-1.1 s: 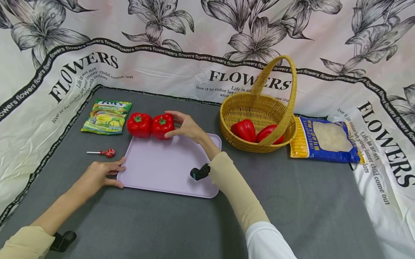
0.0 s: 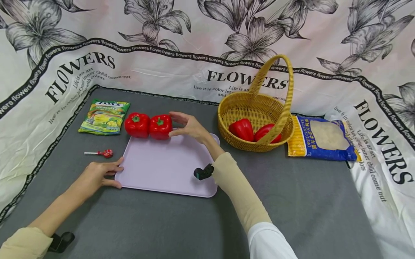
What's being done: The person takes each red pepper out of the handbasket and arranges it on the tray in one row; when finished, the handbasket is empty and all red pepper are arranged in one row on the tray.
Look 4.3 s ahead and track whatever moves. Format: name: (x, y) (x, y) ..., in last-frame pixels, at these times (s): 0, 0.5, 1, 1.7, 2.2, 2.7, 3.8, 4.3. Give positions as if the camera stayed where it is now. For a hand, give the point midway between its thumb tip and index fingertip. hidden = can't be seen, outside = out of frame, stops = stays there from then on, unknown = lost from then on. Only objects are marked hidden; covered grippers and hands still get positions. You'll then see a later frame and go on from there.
right hand: (174, 123) (183, 122) (189, 126) (202, 131) (223, 141) (253, 149) (290, 128) (285, 125)

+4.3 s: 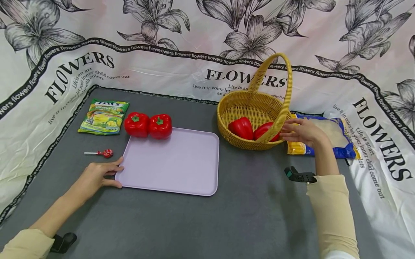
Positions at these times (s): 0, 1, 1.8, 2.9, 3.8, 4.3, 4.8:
red bell pepper: (267, 132) (260, 128) (259, 127) (263, 125) (265, 123) (276, 120) (292, 124)
right hand: (284, 123) (265, 121) (263, 121) (267, 121) (266, 119) (280, 116) (294, 120)

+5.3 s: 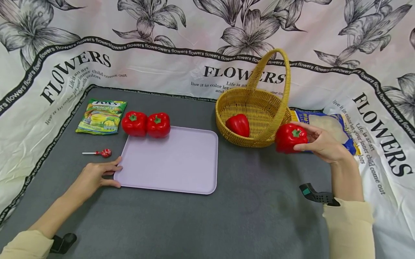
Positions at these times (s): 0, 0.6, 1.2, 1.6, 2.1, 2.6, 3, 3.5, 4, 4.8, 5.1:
red bell pepper: (290, 138) (272, 152) (252, 155) (239, 152) (227, 143) (217, 139) (209, 136) (199, 132) (192, 129) (185, 126) (184, 126)
right hand: (294, 134) (273, 149) (253, 152) (241, 148) (229, 140) (220, 133) (211, 130) (201, 127) (194, 125) (186, 122) (186, 122)

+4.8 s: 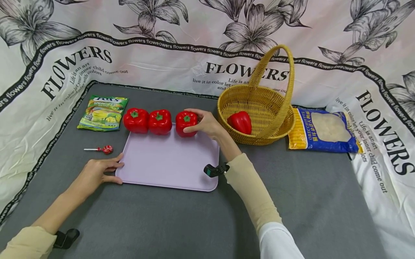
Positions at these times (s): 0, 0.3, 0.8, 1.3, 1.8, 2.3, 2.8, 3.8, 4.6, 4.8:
right hand: (187, 119) (188, 119) (191, 120) (191, 121) (189, 120) (189, 118) (189, 118) (202, 115) (232, 111) (236, 110)

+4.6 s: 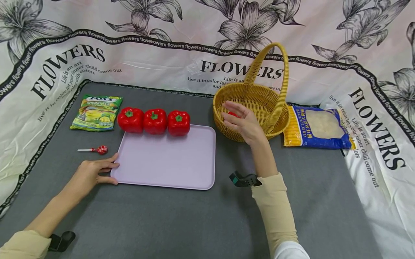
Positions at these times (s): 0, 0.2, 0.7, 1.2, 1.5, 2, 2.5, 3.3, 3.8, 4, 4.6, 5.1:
red bell pepper: (235, 119) (235, 119) (235, 119) (235, 120) (234, 119) (232, 117) (230, 115) (230, 113) (230, 111) (230, 111) (231, 105) (220, 110)
right hand: (228, 110) (232, 108) (243, 103) (244, 110) (243, 110) (239, 111) (237, 109) (233, 110) (233, 106) (233, 105) (233, 99) (224, 105)

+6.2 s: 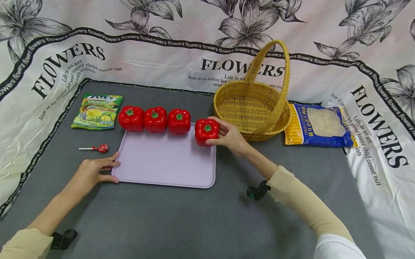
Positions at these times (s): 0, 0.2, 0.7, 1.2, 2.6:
right hand: (211, 129) (209, 129) (208, 124) (206, 121) unknown

